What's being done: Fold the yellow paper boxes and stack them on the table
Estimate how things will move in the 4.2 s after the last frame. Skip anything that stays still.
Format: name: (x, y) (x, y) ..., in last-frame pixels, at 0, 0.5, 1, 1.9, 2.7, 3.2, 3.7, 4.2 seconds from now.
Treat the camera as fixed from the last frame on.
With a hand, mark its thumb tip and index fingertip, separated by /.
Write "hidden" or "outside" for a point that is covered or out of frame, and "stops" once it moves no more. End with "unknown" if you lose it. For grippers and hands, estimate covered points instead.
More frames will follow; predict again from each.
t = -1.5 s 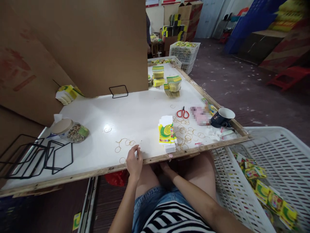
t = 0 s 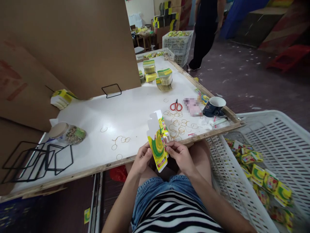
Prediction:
yellow paper box: (158, 149) (158, 152) (154, 147) (162, 161) (163, 151) (162, 153) (228, 122) hidden
yellow paper box: (163, 127) (163, 127) (163, 127) (163, 127) (163, 127) (163, 127) (163, 127) (153, 125)
left hand: (152, 150)/(159, 146) (152, 153)/(159, 147) (151, 143)/(154, 145) (161, 161)/(156, 148) (161, 151)/(159, 140) (161, 150)/(158, 138) (159, 132)/(154, 126) (152, 132)/(148, 138)
right hand: (166, 148)/(165, 148) (163, 146)/(165, 148) (158, 152)/(158, 149) (164, 148)/(163, 151) (164, 150)/(163, 138) (164, 146)/(161, 138) (220, 134)/(218, 133) (177, 136)/(176, 137)

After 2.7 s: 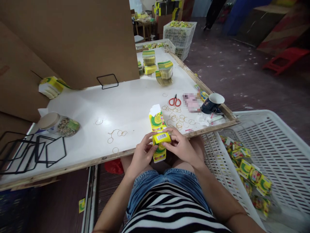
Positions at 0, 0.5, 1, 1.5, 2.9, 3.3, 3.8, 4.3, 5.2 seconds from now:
yellow paper box: (160, 146) (160, 147) (226, 118) hidden hidden hidden hidden hidden hidden
yellow paper box: (156, 120) (156, 120) (156, 120) (152, 119) (150, 121) (149, 122) (149, 122) (137, 124) (127, 161)
left hand: (159, 145)/(157, 135) (160, 145)/(156, 132) (158, 127)/(152, 120) (150, 127)/(146, 133) (145, 126)/(142, 134) (145, 127)/(142, 134) (145, 126)/(142, 135) (141, 131)/(141, 140) (132, 161)/(146, 145)
right hand: (163, 144)/(162, 133) (162, 140)/(160, 133) (219, 130)/(216, 129) (176, 131)/(175, 132) (170, 135)/(169, 136) (170, 135)/(168, 137) (169, 135)/(168, 137) (162, 131)/(162, 128) (149, 151)/(149, 147)

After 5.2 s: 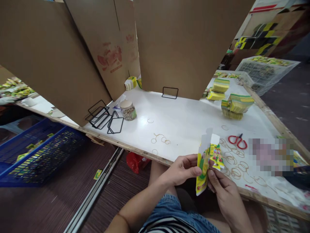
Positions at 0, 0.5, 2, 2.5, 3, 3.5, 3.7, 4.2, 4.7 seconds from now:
yellow paper box: (203, 168) (199, 166) (197, 175) (222, 186) outside hidden hidden hidden hidden
yellow paper box: (216, 155) (216, 155) (216, 155) (216, 155) (212, 146) (216, 174) (212, 184) (212, 175) (218, 191)
left hand: (202, 171)/(212, 165) (197, 163)/(190, 149) (198, 175)/(198, 160) (228, 181)/(223, 168) (206, 151)/(201, 139) (219, 183)/(221, 175) (219, 181)/(227, 181) (221, 174)/(217, 168) (226, 190)/(222, 172)
right hand: (207, 171)/(201, 166) (198, 173)/(195, 174) (202, 170)/(203, 162) (229, 176)/(223, 168) (283, 191)/(277, 185) (221, 172)/(230, 162) (219, 174)/(224, 169) (225, 176)/(220, 179) (237, 180)/(226, 179)

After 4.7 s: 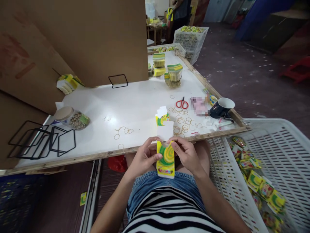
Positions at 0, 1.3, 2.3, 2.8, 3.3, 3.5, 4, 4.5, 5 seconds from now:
yellow paper box: (166, 157) (164, 148) (210, 126) hidden hidden hidden hidden hidden hidden
yellow paper box: (162, 117) (162, 117) (162, 117) (163, 121) (163, 139) (164, 140) (167, 136) (170, 148) (168, 140)
left hand: (164, 155)/(163, 142) (163, 148)/(163, 135) (162, 129)/(155, 119) (160, 132)/(158, 135) (167, 145)/(176, 138) (166, 141)/(172, 138) (163, 140)/(156, 127) (166, 150)/(162, 141) (164, 144)/(163, 133)
right hand: (171, 142)/(167, 145) (167, 144)/(166, 135) (216, 132)/(217, 131) (184, 132)/(183, 129) (168, 138)/(173, 132) (172, 138)/(177, 130) (173, 136)/(176, 126) (172, 139)/(170, 144) (171, 139)/(168, 134)

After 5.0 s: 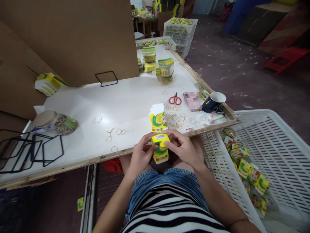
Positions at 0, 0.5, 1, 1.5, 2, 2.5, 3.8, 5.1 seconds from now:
yellow paper box: (160, 147) (160, 146) (167, 147) (261, 157) hidden hidden hidden hidden
yellow paper box: (157, 120) (157, 120) (157, 120) (156, 120) (162, 136) (162, 148) (165, 140) hidden
yellow paper box: hidden hidden hidden hidden (162, 115) (162, 115) (162, 115) (160, 122)
left hand: (158, 146)/(157, 135) (158, 145)/(157, 133) (166, 144)/(163, 132) (152, 129)/(147, 122) (157, 147)/(158, 141) (161, 147)/(165, 139) (163, 142)/(159, 129) (153, 131)/(151, 134)
right hand: (165, 141)/(162, 135) (162, 144)/(162, 133) (169, 139)/(168, 132) (186, 132)/(187, 129) (160, 137)/(164, 121) (163, 140)/(168, 129) (174, 132)/(167, 130) (179, 133)/(178, 129)

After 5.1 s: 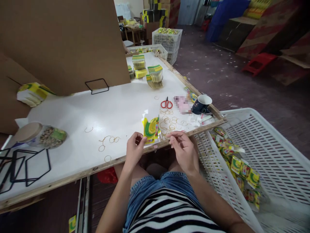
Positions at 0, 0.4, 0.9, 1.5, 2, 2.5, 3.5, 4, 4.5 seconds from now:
yellow paper box: (151, 128) (159, 146) (155, 146) (161, 160) (159, 152) (163, 152) hidden hidden hidden
yellow paper box: hidden (147, 124) (147, 124) (147, 124) (147, 124) (147, 124) (162, 148) (160, 141) (160, 156)
left hand: (147, 137)/(144, 141) (160, 155)/(162, 148) (155, 146)/(157, 144) (160, 161)/(152, 139) (158, 154)/(155, 140) (159, 148)/(156, 136) (161, 155)/(167, 145) (157, 143)/(154, 137) (157, 154)/(155, 139)
right hand: (171, 137)/(170, 133) (159, 144)/(163, 137) (162, 142)/(162, 139) (165, 146)/(163, 145) (160, 148)/(158, 138) (166, 142)/(166, 135) (161, 145)/(165, 139) (165, 138)/(167, 133) (165, 146)/(165, 152)

